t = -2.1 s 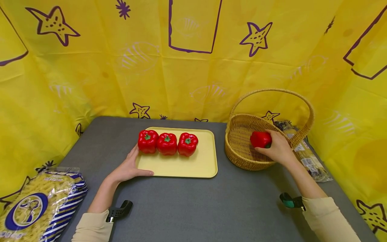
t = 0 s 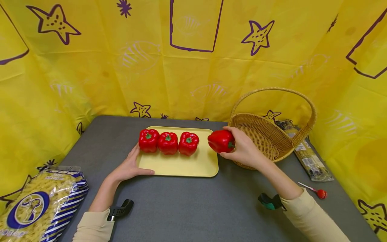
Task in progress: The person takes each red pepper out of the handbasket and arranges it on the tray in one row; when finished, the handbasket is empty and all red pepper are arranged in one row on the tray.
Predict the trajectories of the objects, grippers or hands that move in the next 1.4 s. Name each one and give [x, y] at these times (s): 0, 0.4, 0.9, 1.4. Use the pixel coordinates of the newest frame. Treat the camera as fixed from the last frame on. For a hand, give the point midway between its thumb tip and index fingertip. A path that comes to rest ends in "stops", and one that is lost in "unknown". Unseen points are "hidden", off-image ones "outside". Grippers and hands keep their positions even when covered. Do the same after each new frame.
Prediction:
red bell pepper: [221, 141] [216, 144] [212, 146] [211, 147]
right hand: [220, 141] [213, 146] [210, 146] [207, 146]

